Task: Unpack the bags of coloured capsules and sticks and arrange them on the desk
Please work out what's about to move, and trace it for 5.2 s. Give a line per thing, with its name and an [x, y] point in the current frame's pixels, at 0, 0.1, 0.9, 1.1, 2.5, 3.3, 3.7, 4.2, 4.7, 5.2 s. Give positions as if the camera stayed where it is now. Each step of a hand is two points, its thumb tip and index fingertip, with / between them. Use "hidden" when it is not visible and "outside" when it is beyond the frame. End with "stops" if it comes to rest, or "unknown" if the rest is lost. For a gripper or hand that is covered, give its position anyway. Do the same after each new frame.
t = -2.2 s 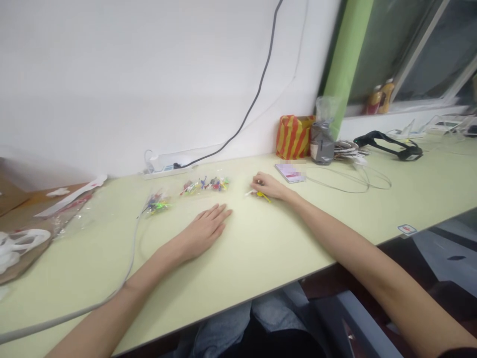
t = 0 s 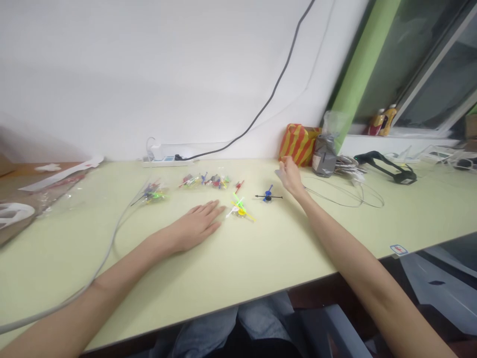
smartphone with lilac case: [283, 171] [290, 181] stops
green capsule: [240, 205] [240, 205] [252, 197] hidden [242, 182] [222, 201] [221, 202] [222, 213] [225, 213] [223, 217]
green stick: [236, 199] [236, 199] hidden hidden hidden [221, 191] [223, 195] [228, 194] [236, 214] [231, 219]
yellow capsule: [242, 212] [242, 212] [250, 204] [254, 199] [254, 199] [254, 199] [254, 199] [254, 199] hidden hidden
white capsule: [235, 209] [235, 209] [245, 198] [260, 200] stops
white stick: [230, 214] [230, 214] [239, 202] [234, 200] hidden hidden hidden hidden hidden hidden
red capsule with stick: [238, 186] [238, 186] [238, 186] [241, 184] [245, 187] [250, 191] stops
left hand: [221, 225]/[225, 208] [222, 224]/[225, 205] [222, 225]/[225, 210] [222, 225]/[225, 209] [219, 218]/[227, 219] [224, 208]/[220, 205] [223, 206]/[219, 209] [224, 216]/[227, 219] [226, 217]/[227, 213] [225, 219]/[224, 218]
right hand: [282, 163]/[281, 160] [261, 172]/[257, 172] [257, 193]/[245, 195] [263, 190]/[243, 190] [247, 182]/[241, 182] [225, 208]/[223, 206] [222, 198]/[226, 201] [226, 195]/[235, 208] [232, 197]/[238, 211] [236, 216]/[238, 219]

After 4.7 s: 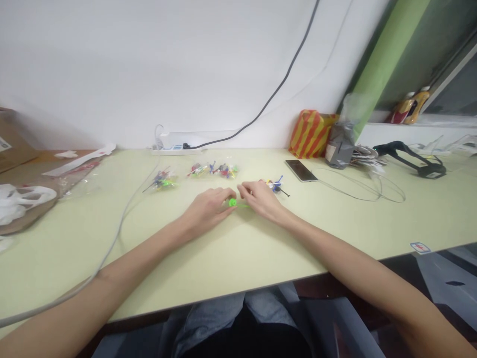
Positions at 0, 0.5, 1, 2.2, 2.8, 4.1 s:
green stick: [244, 203] [239, 208] [242, 213] [237, 214] stops
yellow capsule: hidden hidden hidden [262, 184] [229, 188] [229, 205]
yellow stick: hidden hidden hidden hidden [232, 182] [247, 216]
left hand: [234, 206]/[234, 202] [232, 208]/[232, 207] [233, 209]/[230, 206] [229, 194]/[230, 196] [234, 199]/[225, 203] [233, 206]/[228, 212]
right hand: [240, 186]/[246, 200] [243, 205]/[245, 208] [243, 203]/[246, 210] [264, 187]/[262, 191] [229, 193]/[236, 199] [243, 206]/[251, 214]

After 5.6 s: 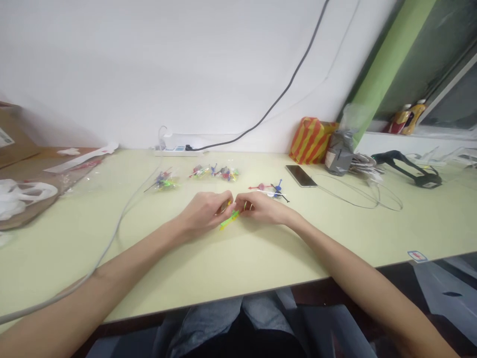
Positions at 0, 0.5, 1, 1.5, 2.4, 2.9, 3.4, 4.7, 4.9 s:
green stick: [230, 220] [231, 221] [235, 217] [236, 218] stops
yellow stick: [227, 224] [229, 226] [240, 223] stops
left hand: [233, 205]/[228, 210] [229, 200]/[224, 205] [229, 202]/[225, 207] [231, 203]/[227, 208] [230, 204]/[229, 204] [236, 209]/[233, 206] [234, 210]/[234, 208] [225, 200]/[228, 204] [222, 200]/[227, 203]
right hand: [245, 214]/[238, 213] [244, 211]/[235, 216] [244, 209]/[235, 211] [242, 204]/[234, 207] [242, 205]/[234, 209] [240, 206]/[235, 210] [239, 211]/[235, 213] [243, 219]/[240, 219] [242, 221]/[240, 220]

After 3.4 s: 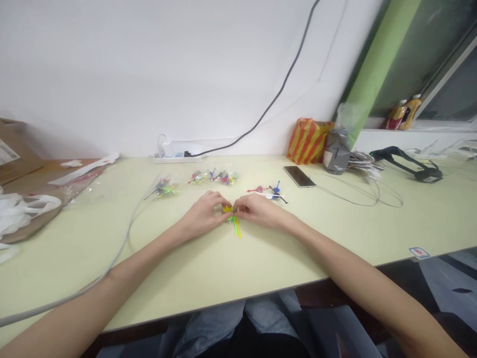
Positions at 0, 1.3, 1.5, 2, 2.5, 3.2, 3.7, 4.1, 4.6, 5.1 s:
white capsule: [269, 196] [269, 196] [269, 196] [269, 195] [260, 195] [235, 204] [239, 210] [235, 207] [236, 213] [234, 209]
white stick: hidden hidden hidden [262, 196] [254, 194] [238, 194] [243, 218] [239, 198] [246, 223] [256, 213]
left hand: [233, 214]/[233, 211] [224, 204]/[228, 208] [221, 204]/[227, 207] [220, 205]/[226, 208] [222, 205]/[229, 208] [239, 212]/[237, 205] [241, 216]/[232, 217] [237, 212]/[234, 209] [237, 218]/[232, 218] [233, 219]/[231, 220]
right hand: [238, 214]/[234, 216] [242, 223]/[240, 222] [242, 224]/[239, 223] [265, 192]/[264, 192] [265, 196]/[266, 198] [235, 204]/[240, 199] [236, 213]/[242, 210] [235, 207]/[238, 205] [235, 210]/[240, 213] [236, 207]/[242, 210]

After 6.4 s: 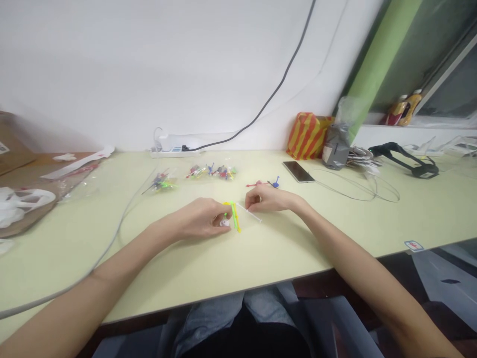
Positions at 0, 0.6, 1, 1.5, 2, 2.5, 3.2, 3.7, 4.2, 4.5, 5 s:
white stick: [250, 213] [247, 215] [246, 217] [241, 215] [239, 215] stops
black capsule: [275, 190] [275, 190] [275, 190] [275, 190] [275, 190] [275, 188] [241, 181] [224, 193] [228, 199] [231, 204] [230, 202]
black stick: [282, 194] [282, 194] [282, 194] [282, 194] [282, 194] [281, 194] [247, 187] [221, 183] [232, 204] [230, 220] [234, 192]
left hand: [225, 226]/[220, 226] [230, 221]/[218, 223] [225, 201]/[226, 204] [226, 201]/[233, 199] [224, 202]/[233, 200] [227, 206]/[238, 203] [231, 203]/[235, 184] [231, 198]/[227, 199] [235, 204]/[224, 208] [236, 208]/[230, 214] [237, 208]/[226, 210]
right hand: [251, 211]/[250, 213] [247, 213]/[247, 214] [247, 212]/[248, 214] [243, 210]/[243, 211] [241, 207]/[241, 211] [274, 191]/[275, 190] [242, 181]/[238, 174] [229, 193]/[230, 189] [224, 197]/[235, 198] [234, 201]/[239, 201] [232, 198]/[236, 199]

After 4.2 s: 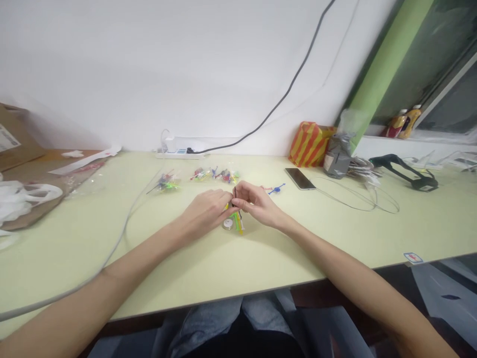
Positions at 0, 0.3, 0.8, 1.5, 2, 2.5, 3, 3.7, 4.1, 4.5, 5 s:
black capsule: [233, 202] [236, 207] [235, 205] [229, 202] [230, 202] [230, 202] [230, 201] [231, 202] [232, 200] [232, 202] [246, 197]
black stick: [238, 207] [235, 223] [240, 195] [249, 207] [249, 208] [250, 213] [245, 214] stops
left hand: [238, 208]/[227, 211] [239, 212]/[233, 217] [240, 211]/[229, 213] [233, 206]/[228, 206] [234, 207]/[229, 207] [235, 207]/[228, 207] [234, 207]/[229, 207] [234, 207]/[229, 207] [233, 204]/[237, 201] [236, 208]/[235, 203] [228, 198]/[232, 191]
right hand: [229, 200]/[238, 201] [239, 204]/[243, 205] [237, 201]/[239, 203] [256, 206]/[254, 209] [254, 205]/[254, 208] [250, 212]/[248, 215] [246, 212]/[242, 215] [247, 210]/[240, 213] [247, 208]/[240, 211] [234, 203]/[235, 204] [247, 198]/[246, 199]

